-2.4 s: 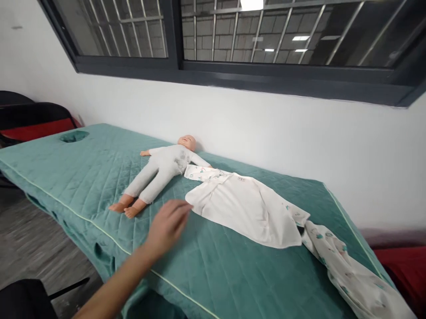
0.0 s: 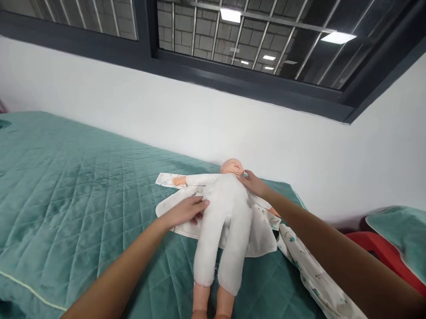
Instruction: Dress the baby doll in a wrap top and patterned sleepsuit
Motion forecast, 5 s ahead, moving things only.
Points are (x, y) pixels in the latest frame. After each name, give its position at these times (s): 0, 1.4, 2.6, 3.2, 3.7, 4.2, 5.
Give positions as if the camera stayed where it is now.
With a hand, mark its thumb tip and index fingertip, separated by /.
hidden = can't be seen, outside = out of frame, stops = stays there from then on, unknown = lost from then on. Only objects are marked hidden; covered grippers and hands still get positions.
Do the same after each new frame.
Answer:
baby doll: (227, 202) (232, 214) (231, 210) (229, 206) (215, 199) (220, 209) (215, 208)
white patterned wrap top: (250, 226) (193, 210) (198, 212) (198, 206) (237, 223) (233, 219) (210, 191)
left hand: (208, 198)/(209, 206) (180, 175)/(180, 177) (198, 187)/(197, 183) (204, 176)/(204, 175) (219, 168)/(221, 170) (222, 182)/(227, 181) (187, 203)/(192, 196)
right hand: (238, 174)/(245, 170) (203, 183)/(209, 182) (258, 191)/(256, 191) (252, 195)/(252, 188) (237, 186)/(236, 182) (235, 191)/(234, 187) (235, 192)/(233, 186)

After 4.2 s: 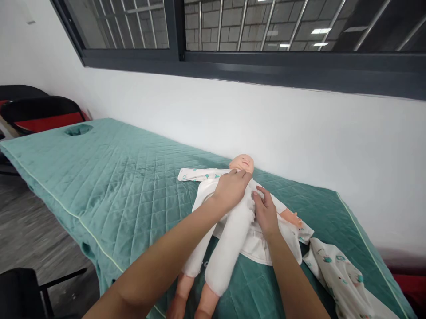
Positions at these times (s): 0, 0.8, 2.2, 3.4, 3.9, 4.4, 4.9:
baby doll: (237, 209) (231, 208) (236, 200) (232, 197) (229, 204) (225, 211) (224, 214)
white patterned wrap top: (250, 222) (224, 188) (245, 222) (273, 213) (265, 216) (235, 203) (228, 198)
left hand: (240, 182)/(245, 180) (202, 198)/(207, 192) (290, 215)/(288, 214) (275, 206)/(274, 207) unknown
right hand: (254, 192)/(255, 188) (254, 193)/(255, 187) (296, 228)/(303, 236) (338, 205)/(333, 205) (293, 194)/(288, 196) (241, 206)/(242, 184) (231, 210)/(228, 189)

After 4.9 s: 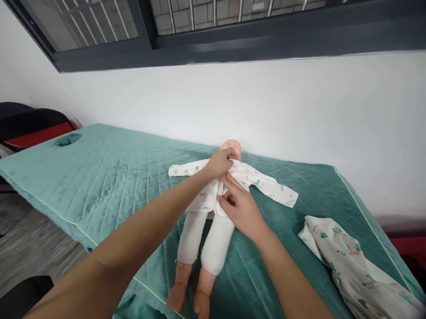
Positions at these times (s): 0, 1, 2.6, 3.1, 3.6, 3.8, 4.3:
baby doll: (214, 202) (214, 202) (234, 189) (234, 192) (230, 190) stops
white patterned wrap top: (220, 186) (219, 185) (237, 180) (236, 181) (233, 181) (233, 181) (234, 173)
left hand: (229, 162)/(237, 158) (190, 215)/(193, 199) (218, 162)/(228, 165) (186, 159)/(194, 155) unknown
right hand: (220, 197)/(216, 177) (244, 210)/(246, 193) unknown

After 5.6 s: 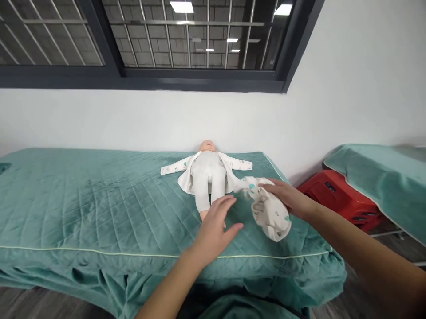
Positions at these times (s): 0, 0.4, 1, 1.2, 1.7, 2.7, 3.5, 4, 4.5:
patterned sleepsuit pants: (268, 208) (230, 177) (218, 190) (211, 205) (221, 190) (211, 196) (219, 209) (206, 237) (209, 238)
left hand: (238, 222)/(238, 201) (218, 182)/(221, 176) (203, 162)/(210, 161) (183, 152)/(192, 142) (223, 151)/(229, 155) (221, 168)/(224, 167) (220, 185)/(228, 186) (220, 207)/(220, 207) (225, 216)/(226, 214)
right hand: (259, 187)/(258, 191) (228, 178)/(225, 175) (232, 163)/(242, 163) (248, 139)/(273, 140) (214, 123)/(234, 115) (226, 182)/(216, 183) (227, 185)/(217, 184) (216, 224)/(209, 220) (228, 215)/(222, 214)

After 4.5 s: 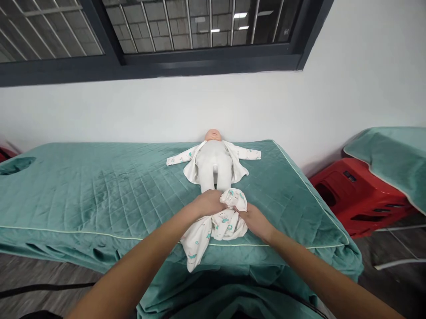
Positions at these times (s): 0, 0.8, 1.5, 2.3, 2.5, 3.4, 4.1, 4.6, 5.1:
patterned sleepsuit pants: (214, 226) (217, 215) (221, 191) (212, 188) (212, 189) (214, 188) (217, 188) (216, 187) (225, 200)
left hand: (230, 205)/(232, 204) (232, 191)/(235, 191) (225, 158)/(224, 163) (205, 163)/(205, 166) (209, 167)/(210, 169) (212, 172)/(214, 168) (211, 167)/(212, 170) (207, 166)/(212, 171) (216, 206)/(216, 199)
right hand: (234, 204)/(228, 203) (236, 192)/(232, 192) (233, 162)/(231, 163) (205, 167)/(209, 169) (210, 158)/(214, 164) (210, 159)/(207, 163) (210, 166)/(205, 164) (210, 171)/(205, 168) (214, 187)/(211, 186)

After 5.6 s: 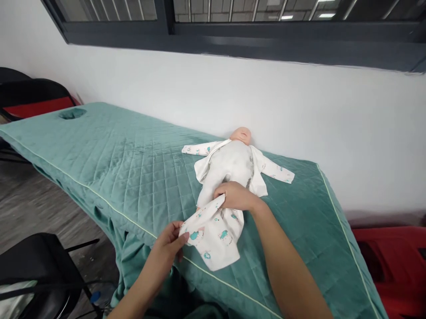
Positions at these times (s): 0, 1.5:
patterned sleepsuit pants: (215, 232) (216, 202)
left hand: (193, 231)/(190, 230) (201, 179)/(205, 176)
right hand: (217, 205)/(218, 205) (218, 184)/(221, 188)

